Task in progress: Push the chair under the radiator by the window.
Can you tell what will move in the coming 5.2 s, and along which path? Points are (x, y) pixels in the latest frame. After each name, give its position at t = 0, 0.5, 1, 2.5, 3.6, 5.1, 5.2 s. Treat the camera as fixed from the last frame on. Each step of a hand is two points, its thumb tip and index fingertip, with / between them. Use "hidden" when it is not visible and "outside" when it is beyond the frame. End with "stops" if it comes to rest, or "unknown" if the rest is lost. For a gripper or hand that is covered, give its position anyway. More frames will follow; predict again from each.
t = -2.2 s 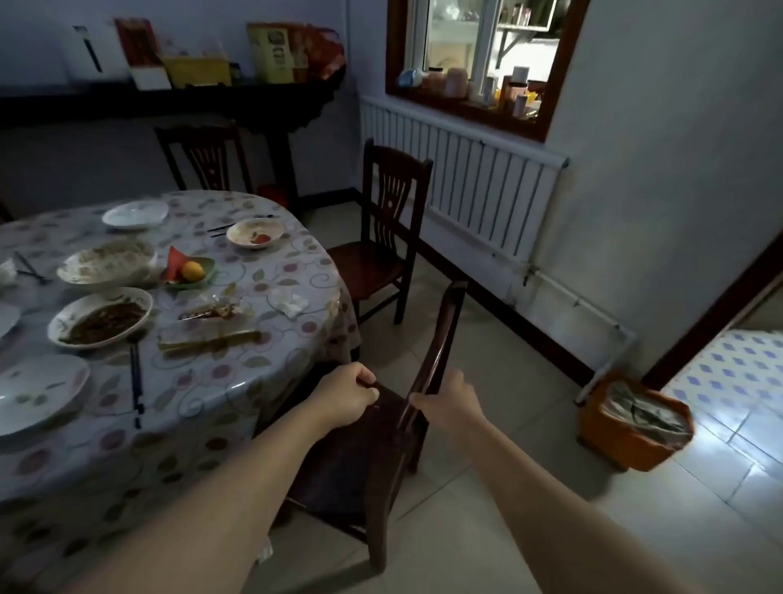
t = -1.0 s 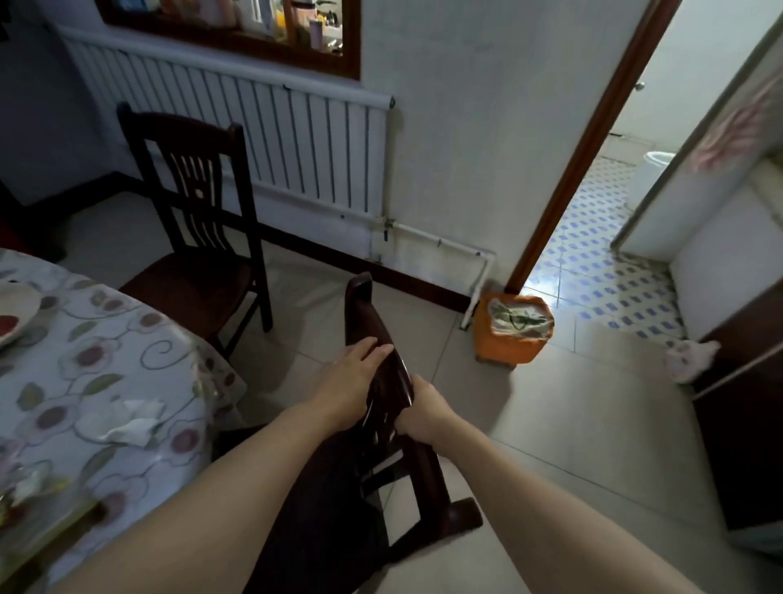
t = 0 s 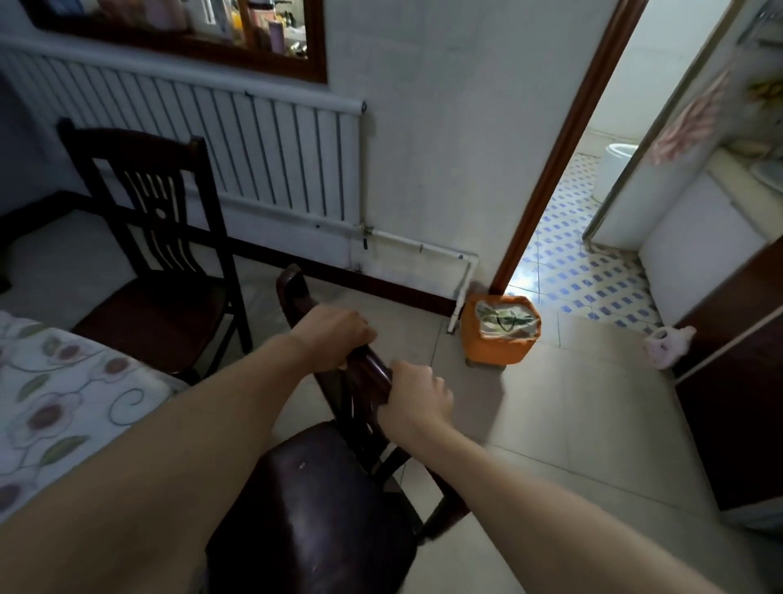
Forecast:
dark wooden dining chair: (349, 463) (414, 348) (429, 252) (428, 197) (427, 206) (388, 178) (388, 178)
left hand: (344, 357)/(360, 343) (395, 269)/(405, 248) (410, 182)/(414, 167) (425, 143)/(426, 136) (430, 144)/(435, 133) (188, 157)/(174, 128) (177, 160)/(163, 130)
right hand: (385, 400)/(386, 379) (448, 275)/(443, 258) (449, 184)/(449, 167) (444, 142)/(446, 138) (448, 150)/(455, 143) (220, 149)/(212, 124) (207, 148)/(199, 123)

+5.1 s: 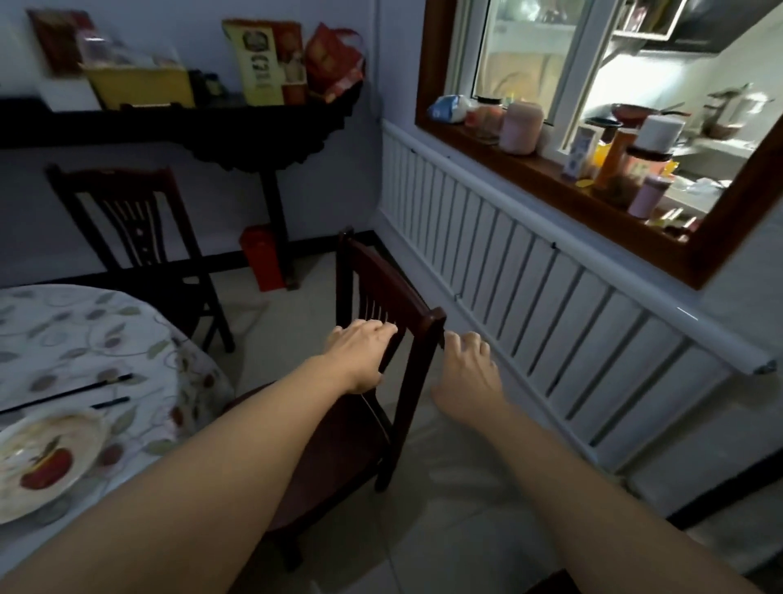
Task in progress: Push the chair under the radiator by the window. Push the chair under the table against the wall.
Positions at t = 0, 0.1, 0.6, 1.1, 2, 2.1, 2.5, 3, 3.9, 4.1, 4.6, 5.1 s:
dark wooden dining chair: (361, 410) (361, 410) (361, 337) (359, 338) (397, 339) (414, 336) (486, 332) (519, 344) (515, 348) (514, 350) (500, 349) (500, 349)
left hand: (381, 371)/(395, 318) (371, 362)/(385, 311) (366, 291)/(385, 256) (382, 275)/(390, 271) (421, 276)/(434, 270) (437, 273)/(451, 268) (520, 268)/(528, 265) (559, 274)/(573, 268) (566, 266)/(579, 257) (560, 267)/(577, 252) (487, 268)/(502, 251) (362, 254)/(370, 233)
right hand: (430, 380)/(448, 332) (417, 363)/(435, 319) (396, 297)/(411, 273) (396, 297)/(406, 290) (436, 292)/(442, 284) (454, 289)/(459, 280) (536, 285)/(543, 277) (576, 292)/(586, 286) (570, 302)/(596, 279) (566, 298)/(597, 276) (513, 285)/(526, 266) (397, 262)/(402, 247)

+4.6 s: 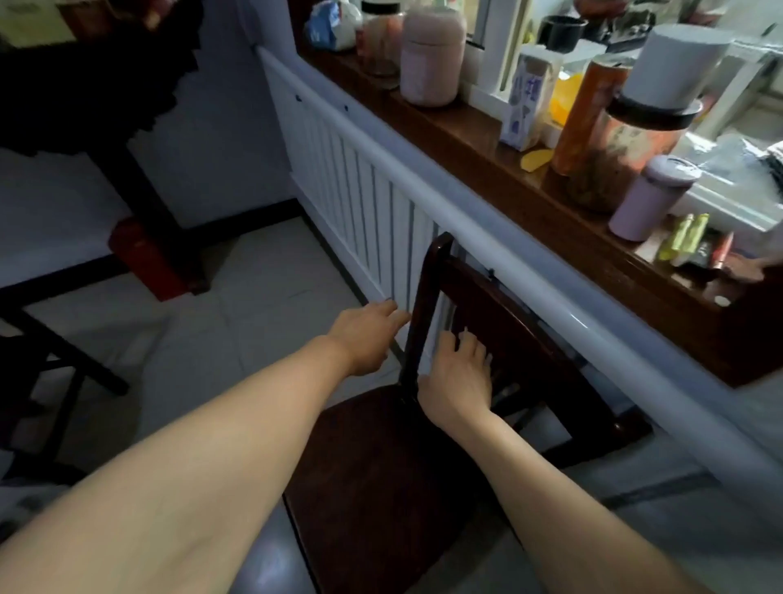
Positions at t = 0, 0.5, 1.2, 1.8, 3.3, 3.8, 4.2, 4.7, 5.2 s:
dark wooden dining chair: (37, 374) (37, 374) (37, 374) (37, 374) outside outside outside (93, 225) (196, 200)
left hand: (382, 344)/(408, 306) (141, 366)/(159, 315) outside outside outside outside outside (3, 119)/(4, 121) (145, 106)/(152, 106)
right hand: (423, 376)/(446, 333) (200, 382)/(216, 343) outside outside outside outside outside (22, 147)/(27, 132) (158, 127)/(155, 111)

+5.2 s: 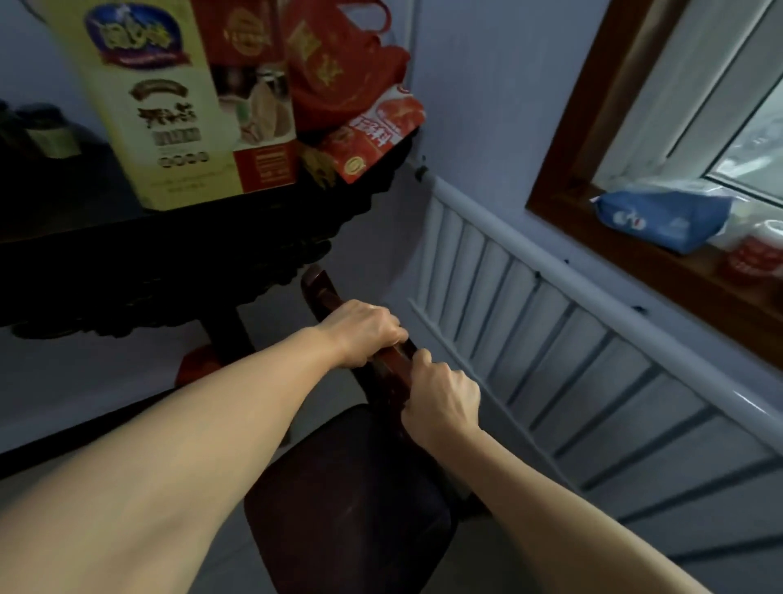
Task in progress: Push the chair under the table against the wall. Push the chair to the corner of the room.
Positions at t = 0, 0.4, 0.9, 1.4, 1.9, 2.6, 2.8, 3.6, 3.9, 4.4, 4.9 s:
dark wooden dining chair: (382, 435) (448, 412) (530, 410) (525, 402) (521, 404) (511, 421) (511, 421) hidden hidden hidden hidden
left hand: (372, 339)/(386, 341) (480, 331)/(492, 329) (583, 326)/(582, 330) (572, 310)/(573, 314) (562, 317)/(579, 310) (459, 356)/(462, 307) (396, 378)/(394, 325) outside outside unknown
right hand: (412, 394)/(420, 373) (509, 374)/(520, 353) (598, 368)/(604, 344) (596, 345)/(601, 330) (579, 362)/(604, 326) (490, 367)/(488, 332) (440, 390)/(433, 348) outside outside outside unknown

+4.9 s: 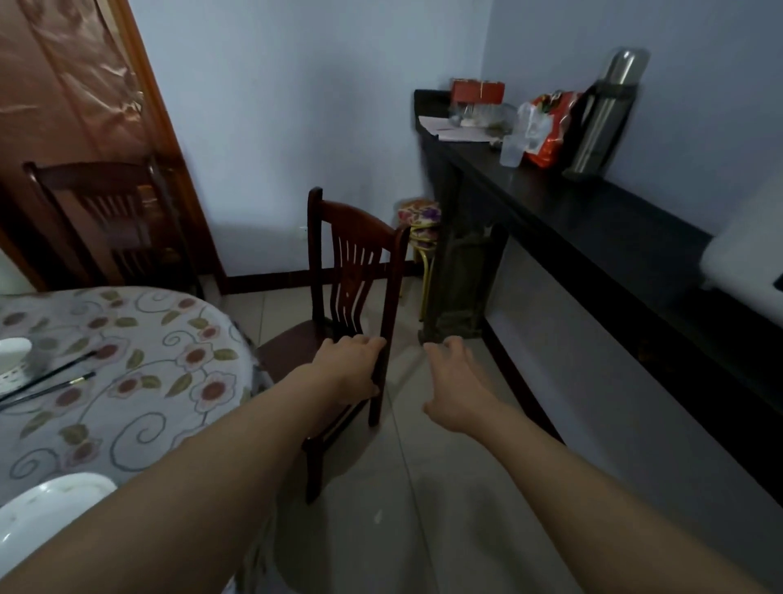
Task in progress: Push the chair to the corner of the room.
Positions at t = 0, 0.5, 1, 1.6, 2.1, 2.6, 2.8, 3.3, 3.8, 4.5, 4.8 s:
dark wooden dining chair: (336, 328) (336, 328) (336, 328) (347, 315) (346, 315) (330, 277) (339, 255) (353, 221) (350, 202) stops
left hand: (377, 384)/(383, 334) (380, 290)/(378, 257) (361, 251)/(362, 226) (351, 228)/(360, 208) (349, 221)/(356, 216) (315, 194)/(322, 187) (320, 180)/(326, 173) (337, 156)/(337, 149) (337, 139)/(338, 135) stops
right hand: (420, 399)/(424, 347) (406, 287)/(402, 250) (388, 250)/(384, 221) (363, 234)/(368, 218) (359, 229)/(361, 223) (334, 194)/(332, 189) (340, 179)/(337, 172) (358, 155)/(355, 148) (354, 142)/(351, 136) stops

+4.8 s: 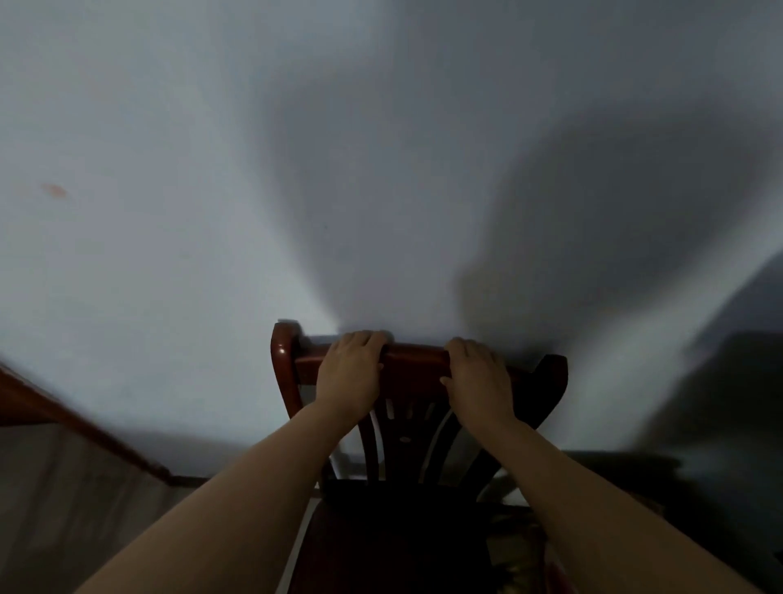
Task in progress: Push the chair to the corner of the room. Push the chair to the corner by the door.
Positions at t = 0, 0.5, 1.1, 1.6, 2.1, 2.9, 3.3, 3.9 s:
dark wooden dining chair: (404, 478) (395, 488) (398, 500) (378, 500) stops
left hand: (377, 358)/(391, 329) (372, 376)/(381, 338) (370, 409)/(379, 350) (283, 457)/(286, 387) outside outside outside outside
right hand: (444, 372)/(446, 354) (454, 390)/(447, 352) (431, 421)/(443, 350) (333, 451)/(339, 379) outside outside outside outside

